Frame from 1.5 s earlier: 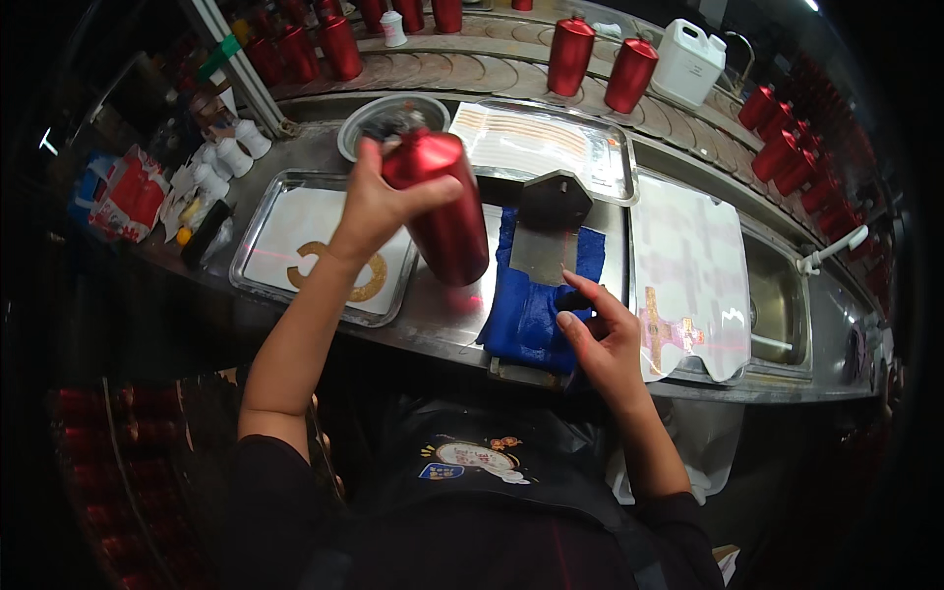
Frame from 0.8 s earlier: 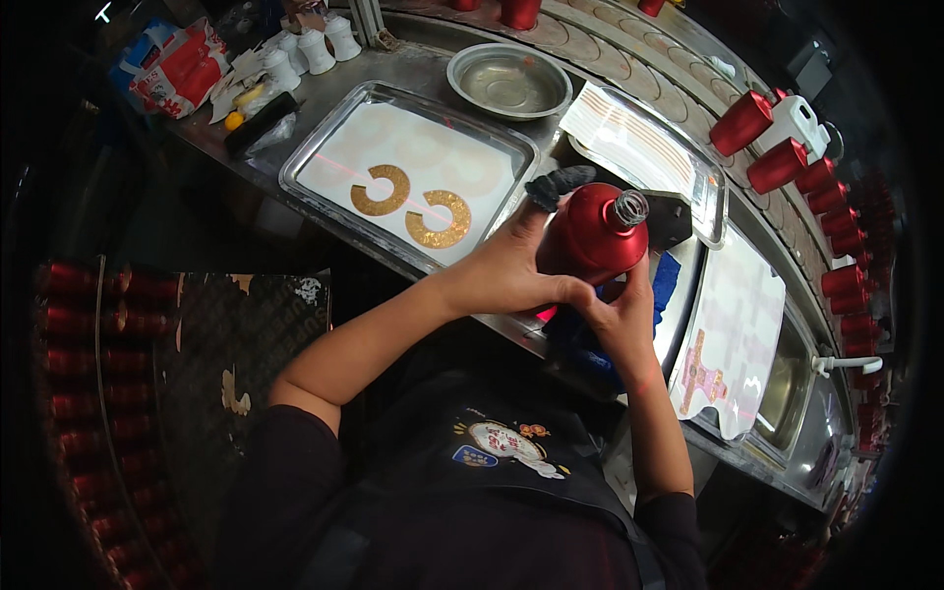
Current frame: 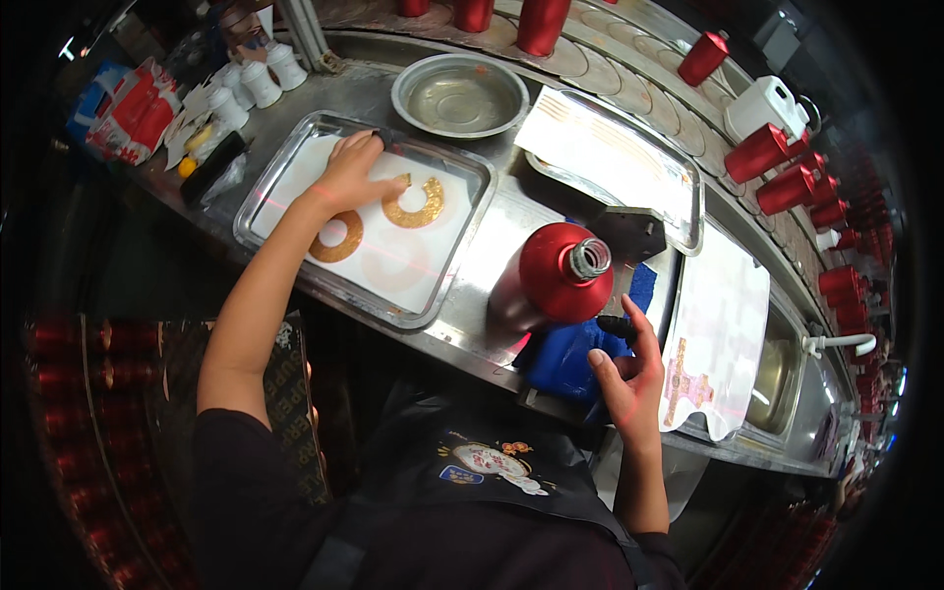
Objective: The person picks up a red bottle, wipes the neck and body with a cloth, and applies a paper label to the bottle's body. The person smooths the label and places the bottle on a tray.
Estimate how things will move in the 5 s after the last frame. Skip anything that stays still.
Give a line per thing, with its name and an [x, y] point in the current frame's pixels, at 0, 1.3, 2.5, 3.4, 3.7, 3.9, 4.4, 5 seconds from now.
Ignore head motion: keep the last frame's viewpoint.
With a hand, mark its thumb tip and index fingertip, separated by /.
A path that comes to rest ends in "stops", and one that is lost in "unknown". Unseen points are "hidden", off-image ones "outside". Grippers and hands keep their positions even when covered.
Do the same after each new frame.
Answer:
red metallic bottle: [549, 279] [549, 279] [539, 296] [528, 294] [528, 292] stops
gold C-shaped decal: [415, 204] [490, 391] [563, 311] [554, 313] [555, 311] [554, 309] stops
dark blue scraper: hidden [516, 470] [605, 375] [589, 378] [589, 379] [585, 377] [590, 372] hidden
left hand: [394, 188]/[378, 153] [453, 373]/[431, 287] [534, 309]/[522, 239] [539, 306]/[531, 244] [535, 306]/[530, 240] [536, 307]/[528, 241] [537, 295]/[533, 239] [545, 294]/[530, 239]
right hand: [593, 355]/[626, 298] [520, 406]/[527, 367] [598, 301]/[621, 229] [587, 308]/[618, 233] [586, 312]/[618, 232] [576, 312]/[618, 231] [584, 301]/[619, 228] [579, 299]/[613, 226]

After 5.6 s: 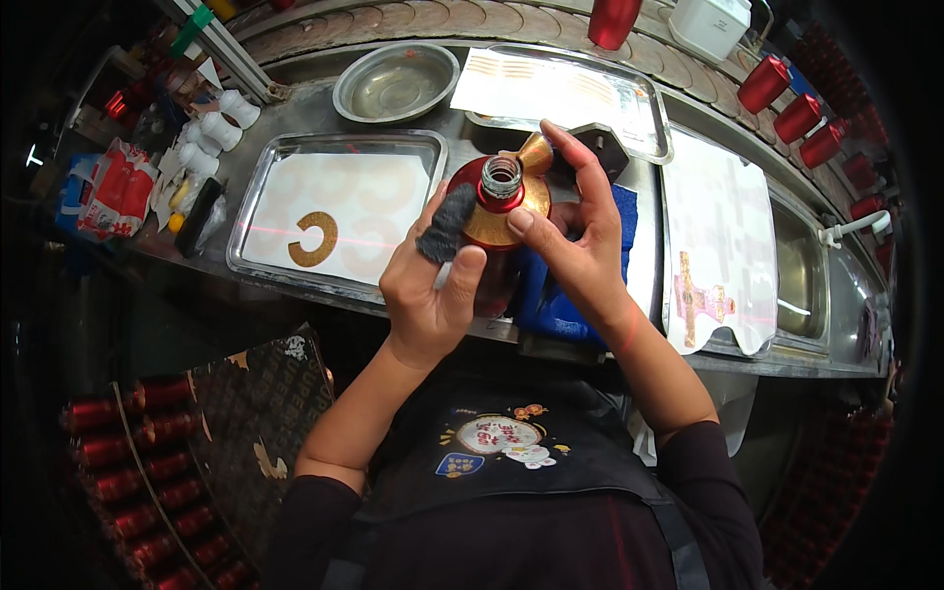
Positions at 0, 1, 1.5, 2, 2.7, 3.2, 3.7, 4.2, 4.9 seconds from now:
red metallic bottle: [494, 221] [491, 230] [481, 244] [482, 239] [482, 235] [484, 237] [487, 245] [488, 251] [496, 240]
gold C-shaped decal: [501, 221] [488, 223] [477, 244] [482, 243] [482, 242] [484, 245] [487, 246] [486, 261] [502, 240]
dark blue scraper: hidden hidden hidden hidden hidden hidden [575, 248] [552, 186] [537, 263]
left hand: [478, 247]/[460, 200] [522, 279]/[481, 162] [502, 306]/[478, 186] [465, 240]/[470, 177] [504, 243]/[486, 178] [502, 247]/[486, 182] [506, 254]/[486, 183] [507, 312]/[488, 196] [512, 290]/[491, 196]
right hand: [516, 216]/[546, 129] [521, 188]/[529, 115] [520, 215]/[528, 136] [521, 224]/[521, 181] [510, 211]/[504, 187] [519, 233]/[506, 189] [562, 170]/[536, 180] [540, 194]/[547, 171] [552, 281]/[549, 273]

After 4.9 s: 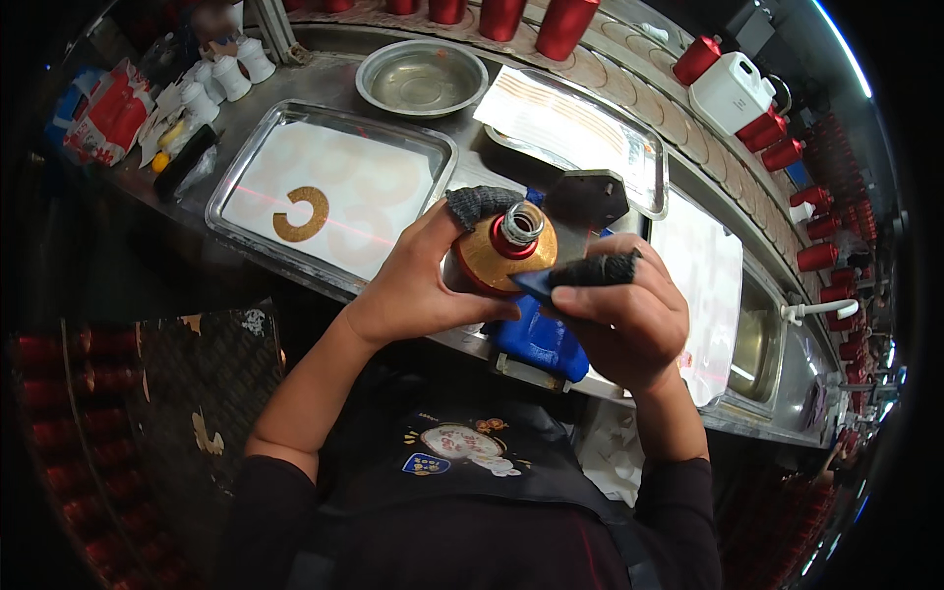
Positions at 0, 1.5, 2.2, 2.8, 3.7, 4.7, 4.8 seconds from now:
red metallic bottle: [500, 257] [497, 254] [490, 261] [502, 270] [516, 260] [566, 302] [567, 295]
dark blue scraper: [546, 288] [539, 291] [563, 281] [567, 214] [586, 272] hidden hidden
left hand: [504, 308]/[505, 215] [523, 305]/[492, 212] [519, 309]/[482, 215] [506, 338]/[477, 196] [538, 308]/[498, 212] [620, 281]/[564, 214] [622, 278]/[562, 226]
right hand: [553, 307]/[558, 300] [522, 296]/[540, 290] [542, 284]/[560, 265] [548, 204]/[560, 188] [562, 271]/[573, 257] [551, 383]/[607, 319] [554, 384]/[608, 323]

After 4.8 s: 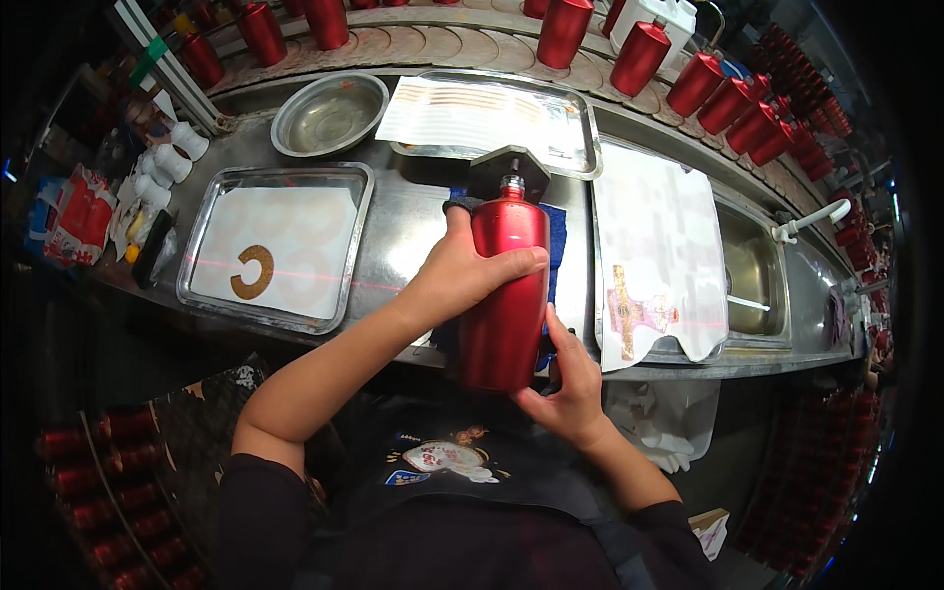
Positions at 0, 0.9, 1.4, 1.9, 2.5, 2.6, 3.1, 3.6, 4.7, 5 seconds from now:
dark blue scraper: hidden hidden [591, 181] [604, 419] [565, 407] [572, 408] [575, 419] [578, 416] [575, 410] [574, 409]
thin gold label strip: hidden hidden [574, 118] [534, 358] [505, 354] [514, 355] [508, 357] [514, 354] stops
left hand: [543, 254]/[482, 222] [401, 103]/[371, 92] [554, 104]/[539, 81] [487, 351]/[466, 285] [484, 364]/[456, 288] [486, 357]/[469, 291] [471, 355]/[454, 295] [477, 349]/[434, 277] stops
right hand: [517, 380]/[551, 303] [565, 330]/[578, 275] [580, 141]/[571, 101] [572, 354]/[576, 363] [542, 348]/[554, 358] [548, 348]/[557, 358] [550, 356]/[558, 368] [554, 350]/[561, 362] stops

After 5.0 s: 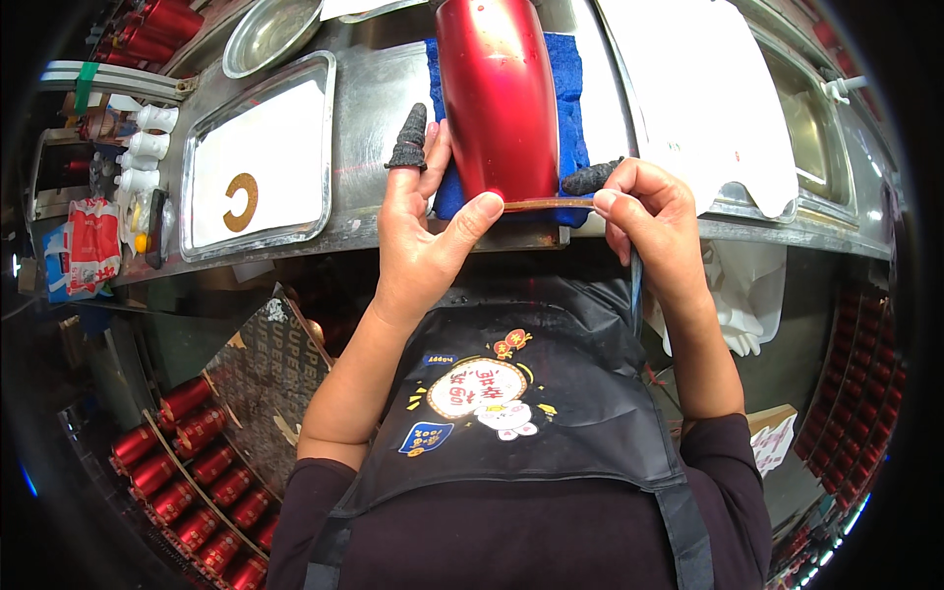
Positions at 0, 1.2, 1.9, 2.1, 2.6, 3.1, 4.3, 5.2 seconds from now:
dark blue scraper: [636, 282] [613, 262] [639, 290] [640, 285] [627, 267] [632, 276] [627, 269] [622, 272]
thin gold label strip: [546, 204] [540, 194] [519, 198] stops
left hand: [499, 201]/[429, 122] [487, 237]/[491, 208] [474, 242]/[460, 190] [478, 242]/[473, 200] [524, 211]/[541, 171] [481, 241]/[463, 197] [491, 227]/[501, 200] [484, 240]/[479, 204]
right hand: [597, 193]/[607, 209] [573, 186]/[588, 199] [575, 207]/[593, 212] [585, 198]/[603, 209] [574, 191]/[587, 199] stops

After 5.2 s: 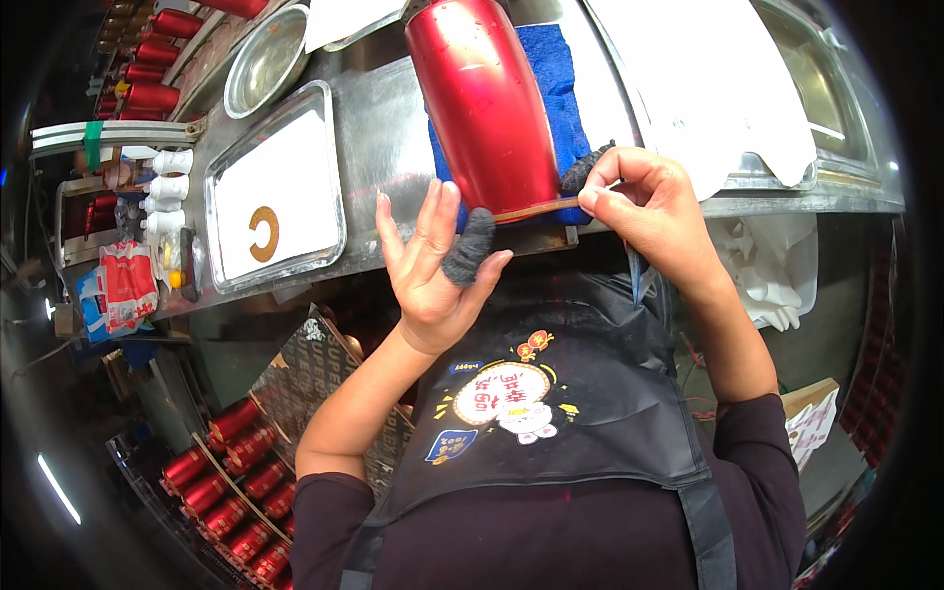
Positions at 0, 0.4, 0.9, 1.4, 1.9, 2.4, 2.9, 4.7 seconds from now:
dark blue scraper: [637, 274] [631, 270] [636, 288] [630, 271] [617, 280] [623, 269] [584, 310] [558, 303]
thin gold label strip: [533, 209] [522, 211] [522, 213] [549, 202] [512, 215] [536, 208] [513, 215] [503, 216]
left hand: [501, 254]/[489, 221] [519, 225]/[528, 190] [492, 256]/[465, 216] [513, 236]/[526, 208] [491, 251]/[466, 211] [500, 242]/[506, 215] [500, 224]/[447, 151] [475, 253]/[474, 208]
right hand: [582, 197]/[593, 204] [574, 197]/[583, 202] [576, 209]/[588, 213] [574, 198]/[582, 202] [558, 204]/[569, 210] [564, 198]/[575, 204] [552, 223]/[561, 194] [526, 190]/[541, 165]

